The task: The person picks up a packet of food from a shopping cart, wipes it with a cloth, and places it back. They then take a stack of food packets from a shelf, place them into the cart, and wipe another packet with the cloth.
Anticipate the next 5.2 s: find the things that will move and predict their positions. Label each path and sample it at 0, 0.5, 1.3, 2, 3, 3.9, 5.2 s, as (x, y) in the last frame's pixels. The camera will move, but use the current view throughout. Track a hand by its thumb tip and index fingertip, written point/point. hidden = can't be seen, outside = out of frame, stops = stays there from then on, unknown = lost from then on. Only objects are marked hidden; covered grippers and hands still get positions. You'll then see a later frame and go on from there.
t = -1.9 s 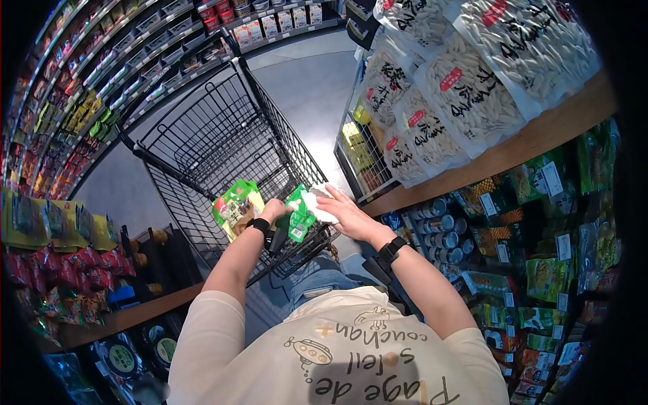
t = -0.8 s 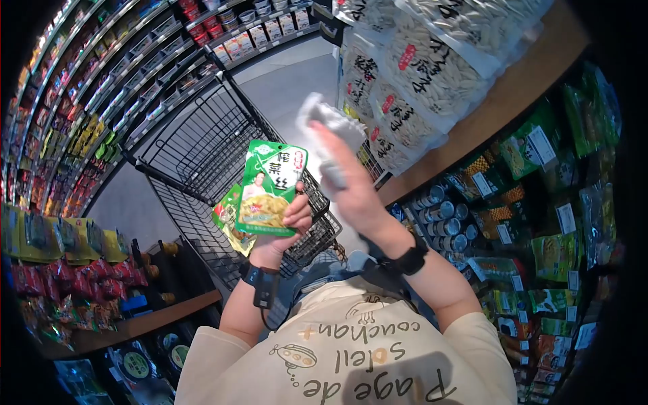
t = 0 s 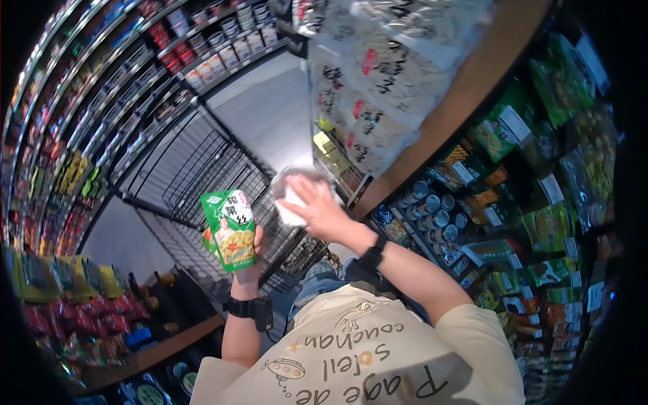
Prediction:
white cloth: (302, 194) (329, 203) stops
green pickled vegetable packet: (230, 230) (330, 195) (495, 160) (489, 142) (494, 135) stops
left hand: (220, 225)/(251, 218) (337, 189)/(340, 183) (519, 122)/(520, 112) (508, 121)/(510, 117) (486, 187)/(491, 185) (455, 175)/(459, 171) (529, 161)/(524, 128)
right hand: (300, 223)/(284, 200) (404, 203)/(387, 173) (521, 159)/(514, 156) (515, 137)/(513, 137) (541, 135)/(555, 144) (537, 110)/(544, 112) (521, 90)/(519, 85)

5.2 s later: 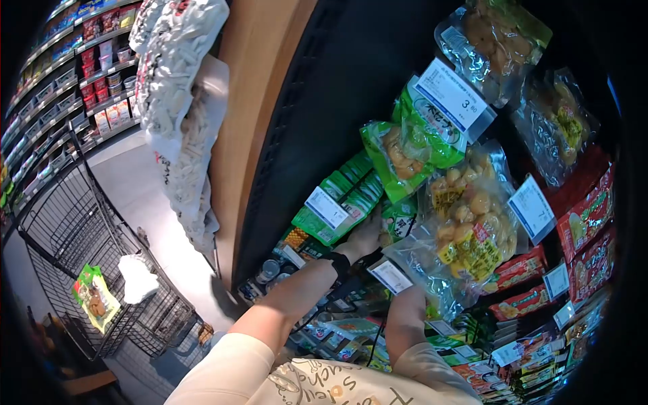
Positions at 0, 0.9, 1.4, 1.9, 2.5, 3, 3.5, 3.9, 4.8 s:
stack of green food packets: (400, 218) (387, 247) (378, 263) (374, 276) (371, 294) (301, 303) (107, 285) (89, 290) (110, 283)
left hand: (383, 238)/(377, 202) (368, 273)/(364, 231) (363, 292)/(355, 245) (357, 303)/(349, 256) (354, 322)/(341, 272) (291, 335)/(267, 289) (126, 327)/(94, 295) (91, 303)/(80, 287) (72, 299)/(72, 286)
right hand: (378, 160)/(382, 154) (390, 245)/(387, 239) (402, 282)/(393, 274) (393, 290)/(386, 277) (409, 312)/(390, 293) (342, 303)/(308, 293) (122, 250)/(103, 265) (95, 254)/(89, 266) (135, 275)/(134, 274)

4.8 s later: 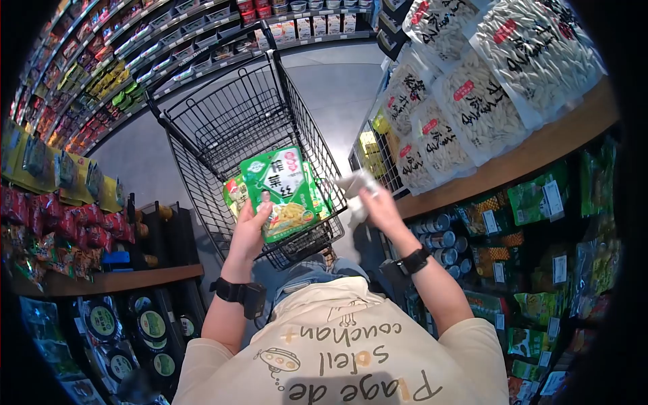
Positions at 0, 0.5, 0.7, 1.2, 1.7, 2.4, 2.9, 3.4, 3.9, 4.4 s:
white cloth: (359, 192) (348, 209) (373, 228) (337, 211) (389, 207) (381, 196) stops
green pickled vegetable packet: (280, 192) (346, 179) (346, 187) (310, 199) (280, 210) (393, 234) (557, 264) (560, 231) (554, 227) (554, 214)
left hand: (269, 203)/(269, 188) (319, 196)/(330, 186) (312, 185)/(322, 181) (313, 215)/(314, 196) (260, 218)/(271, 179) (381, 192)/(379, 199) (528, 214)/(537, 199) (558, 195)/(563, 187) stops
right hand: (359, 193)/(354, 190) (348, 247)/(336, 217) (382, 227)/(372, 214) (326, 248)/(313, 219) (398, 200)/(388, 191) (420, 230)/(401, 199) (531, 251)/(526, 245) (544, 208)/(541, 206) (542, 205)/(539, 204) (550, 200)/(545, 199)

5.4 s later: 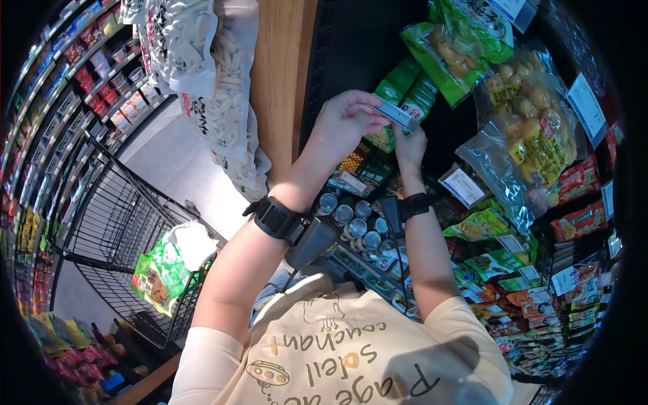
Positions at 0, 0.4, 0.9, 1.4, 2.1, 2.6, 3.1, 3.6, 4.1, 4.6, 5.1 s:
white cloth: (192, 243) (192, 243) (192, 243) (192, 243) (178, 249) (192, 231) (161, 261) (137, 216) (195, 268) (184, 245) (184, 245)
green pickled vegetable packet: hidden hidden hidden hidden (168, 265) (168, 262) (140, 234) (141, 258) (126, 259) (144, 262) (330, 257)
left hand: (370, 114)/(381, 102) (371, 125)/(380, 112) (369, 153)/(379, 140) (288, 248)/(296, 240) (156, 280)/(154, 274) (160, 267)/(159, 263) (134, 248)/(135, 238) (125, 254)/(160, 241) (114, 251)/(135, 235) (133, 263)/(158, 237) (347, 246)/(357, 233)
right hand: (395, 123)/(402, 123) (394, 127)/(403, 129) (377, 204)/(385, 194) (396, 154)/(414, 150) (197, 263)/(177, 247) (192, 233)/(189, 226) (179, 286)/(152, 269) (143, 254)/(113, 219) (191, 267)/(186, 253) (185, 275)/(174, 246) (354, 253)/(359, 218)

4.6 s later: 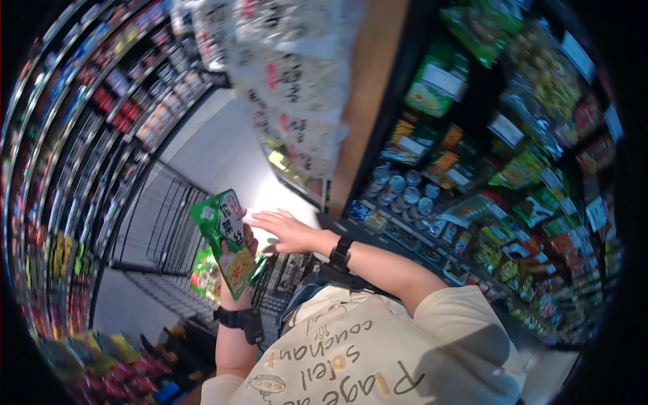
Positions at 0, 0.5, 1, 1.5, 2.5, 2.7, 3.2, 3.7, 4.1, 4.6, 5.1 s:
white cloth: (263, 231) (263, 231) (263, 231) (263, 231) (263, 231) (263, 231) (261, 241) (261, 224) (220, 259) (245, 242) (270, 226)
green pickled vegetable packet: (227, 241) (419, 200) (442, 124) (434, 109) (433, 92) stops
green pickled vegetable packet: hidden hidden hidden hidden hidden (236, 244) (242, 247) (222, 248) (189, 238) (214, 260) (186, 267)
left hand: (219, 241)/(242, 213) (433, 186)/(434, 177) (449, 96)/(450, 78) (442, 87)/(444, 71) (334, 190)/(339, 184) (217, 237)/(215, 231) (239, 256)/(232, 261) (209, 248)/(208, 253) (200, 250)/(199, 238) (198, 253)/(225, 227) (173, 278)/(191, 226)
right hand: (267, 253)/(253, 225) (445, 184)/(441, 158) (463, 115)/(461, 111) (450, 92)/(455, 85) (385, 181)/(385, 175) (305, 220)/(297, 202) (278, 243)/(261, 237) (253, 216)/(250, 203) (243, 274)/(210, 259) (215, 242)/(190, 207) (262, 233)/(250, 219)

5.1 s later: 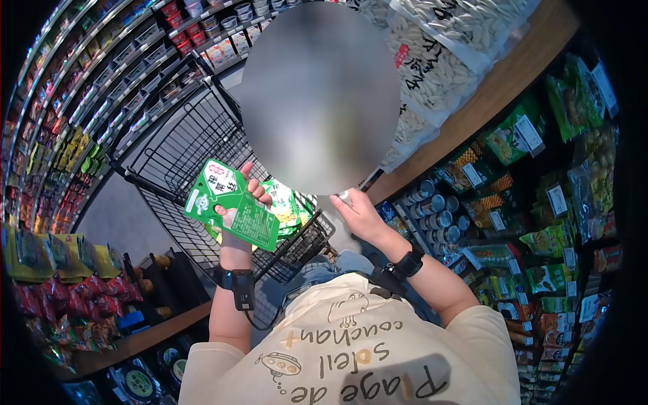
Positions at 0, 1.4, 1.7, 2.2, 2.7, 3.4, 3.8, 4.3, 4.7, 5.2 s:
white cloth: (342, 195) (322, 194) (322, 194) (322, 194) (322, 194) (322, 194) (322, 194) (328, 207) (271, 164) (330, 172)
green pickled vegetable packet: (232, 206) (537, 243) (554, 237) (553, 226) (552, 211) (554, 184) hidden hidden hidden hidden
green pickled vegetable packet: hidden hidden hidden hidden hidden hidden (278, 204) (276, 203) (257, 191) (227, 184)
white and blue price tag: (557, 200) hidden (562, 182) (564, 181) (563, 183) (557, 200) stops
left hand: (214, 213)/(250, 164) (558, 206)/(561, 198) (562, 188)/(563, 182) (563, 184)/(565, 178) (560, 187)/(562, 183) (501, 215)/(506, 212) (264, 203)/(261, 196) (269, 207)/(257, 209) (256, 195)/(259, 182) (229, 178)/(250, 167)
right hand: (329, 199)/(321, 181) (543, 223)/(535, 217) (554, 214)/(547, 208) (555, 198)/(548, 194) (548, 186)/(548, 183) (465, 203)/(475, 190) (319, 223)/(316, 192) (324, 209)/(322, 193) (278, 197)/(256, 169) (339, 169)/(333, 158)

